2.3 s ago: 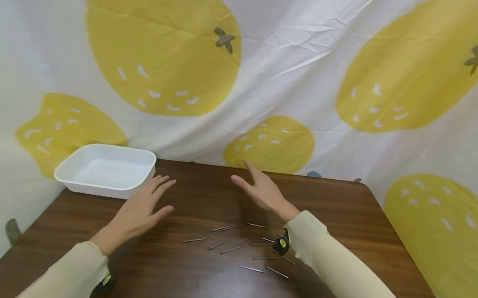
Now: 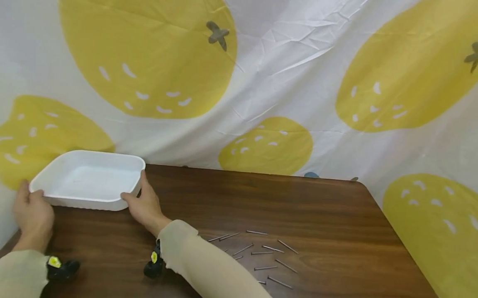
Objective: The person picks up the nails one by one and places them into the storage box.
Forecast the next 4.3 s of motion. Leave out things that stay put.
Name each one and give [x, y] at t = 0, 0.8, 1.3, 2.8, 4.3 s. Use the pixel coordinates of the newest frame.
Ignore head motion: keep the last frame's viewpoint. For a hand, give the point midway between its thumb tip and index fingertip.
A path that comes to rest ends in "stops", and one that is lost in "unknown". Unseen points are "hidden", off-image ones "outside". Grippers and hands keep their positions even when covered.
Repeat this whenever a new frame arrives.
white plastic storage box: [88, 180] [94, 181] [107, 184] [155, 187] [213, 187]
left hand: [44, 185] [53, 182] [66, 181] [119, 181] [179, 180]
right hand: [143, 178] [149, 180] [161, 182] [205, 183] [257, 186]

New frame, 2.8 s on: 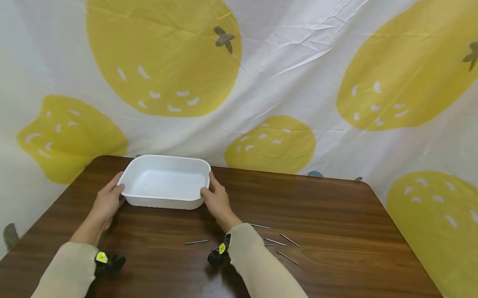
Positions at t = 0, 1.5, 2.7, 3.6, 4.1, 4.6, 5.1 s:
white plastic storage box: [165, 181] [219, 182] [242, 184] stops
left hand: [132, 175] [187, 176] [210, 178] [210, 178] [201, 180] [199, 216] [202, 229]
right hand: [212, 178] [261, 182] [282, 185] [282, 186] [282, 186] [278, 186] [276, 188]

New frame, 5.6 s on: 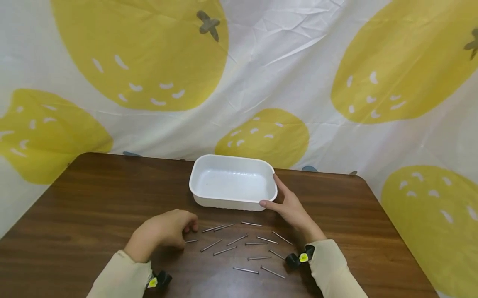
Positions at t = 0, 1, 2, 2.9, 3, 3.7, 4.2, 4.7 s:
steel nail: [188, 242] [193, 239] [196, 234] [196, 225] [195, 222] [201, 182] [206, 174] [210, 172]
left hand: [192, 233] [194, 232] [198, 229] [203, 218] [203, 216] [209, 182] [216, 174] [220, 171]

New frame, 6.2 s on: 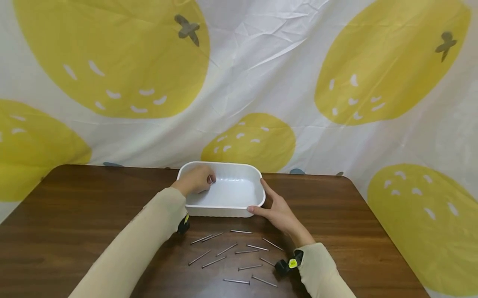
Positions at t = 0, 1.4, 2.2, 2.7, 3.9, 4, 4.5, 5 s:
left hand: [215, 183] [205, 184] [204, 205] [205, 224] [206, 232] stops

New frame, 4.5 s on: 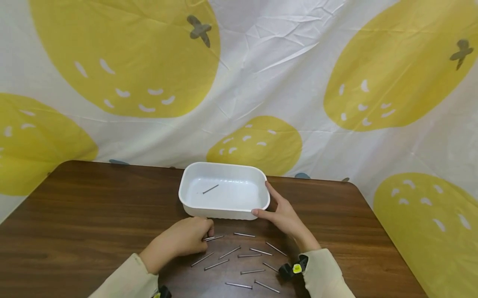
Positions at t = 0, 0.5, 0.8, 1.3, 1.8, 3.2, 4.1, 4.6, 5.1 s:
steel nail: [208, 238] [208, 238] [207, 237] [208, 231] [209, 228] [210, 177] [210, 181] [210, 184] [208, 188]
left hand: [209, 235] [210, 234] [210, 232] [213, 225] [217, 224] [217, 177] stops

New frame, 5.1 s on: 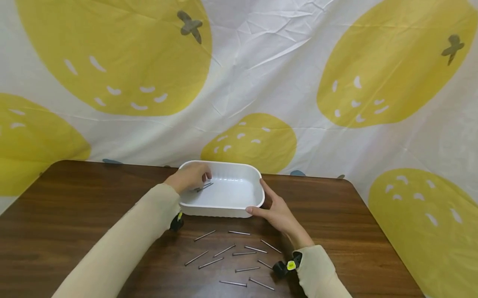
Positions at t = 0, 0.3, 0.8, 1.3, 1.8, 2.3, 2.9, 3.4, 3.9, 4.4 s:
left hand: [211, 179] [212, 175] [214, 178] [221, 188] [222, 199] [214, 206] [210, 224] [210, 228] stops

